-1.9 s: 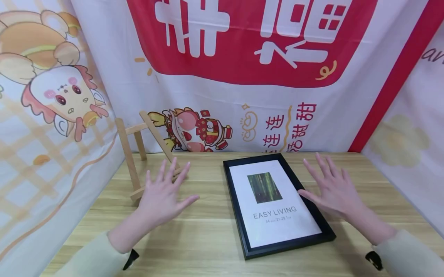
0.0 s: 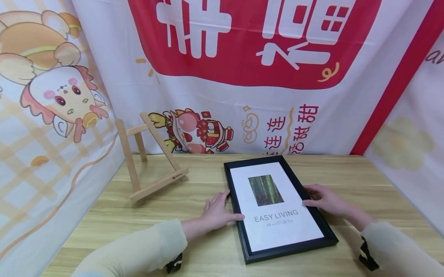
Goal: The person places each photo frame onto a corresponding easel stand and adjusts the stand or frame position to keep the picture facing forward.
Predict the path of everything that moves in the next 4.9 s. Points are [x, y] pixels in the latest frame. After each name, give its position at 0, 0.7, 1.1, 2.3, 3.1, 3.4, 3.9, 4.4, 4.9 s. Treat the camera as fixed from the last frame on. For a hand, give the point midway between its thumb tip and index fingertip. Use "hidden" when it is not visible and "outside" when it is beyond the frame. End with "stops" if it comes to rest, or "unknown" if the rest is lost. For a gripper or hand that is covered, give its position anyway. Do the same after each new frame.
black photo frame: [275, 205] [273, 204] [271, 199] [228, 171] [172, 148] [154, 141] [136, 131] [131, 130] [132, 135]
left hand: [233, 201] [232, 200] [231, 195] [185, 178] [128, 164] [109, 161] [92, 153] [88, 156] [90, 157]
right hand: [297, 193] [297, 193] [298, 189] [262, 160] [212, 136] [197, 129] [184, 122] [177, 122] [177, 127]

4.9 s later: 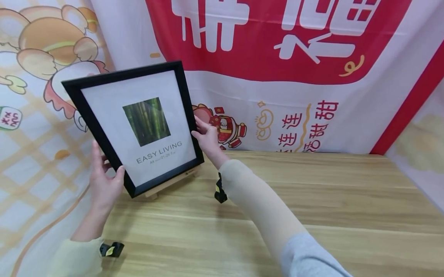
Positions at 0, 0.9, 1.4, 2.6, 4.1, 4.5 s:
black photo frame: [147, 131] [148, 132] [147, 132] [147, 132] [183, 131] [199, 129]
small wooden easel: [170, 182] [170, 182] [170, 182] [172, 182] [201, 183] [214, 182]
left hand: [107, 153] [108, 149] [107, 149] [130, 182] [162, 180] [176, 177]
right hand: [190, 123] [189, 129] [189, 132] [195, 155] [225, 159] [239, 159]

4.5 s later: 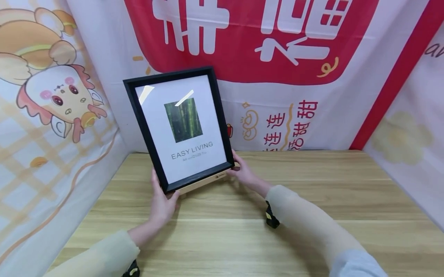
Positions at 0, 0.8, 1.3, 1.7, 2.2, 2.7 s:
black photo frame: [185, 131] [216, 129] [232, 128] [239, 128] [241, 128] [243, 128]
small wooden easel: [202, 182] [226, 183] [237, 184] [240, 185] stops
left hand: [163, 179] [188, 174] [200, 172] [204, 170] stops
right hand: [226, 159] [252, 165] [265, 168] [270, 170] [272, 172] [274, 172]

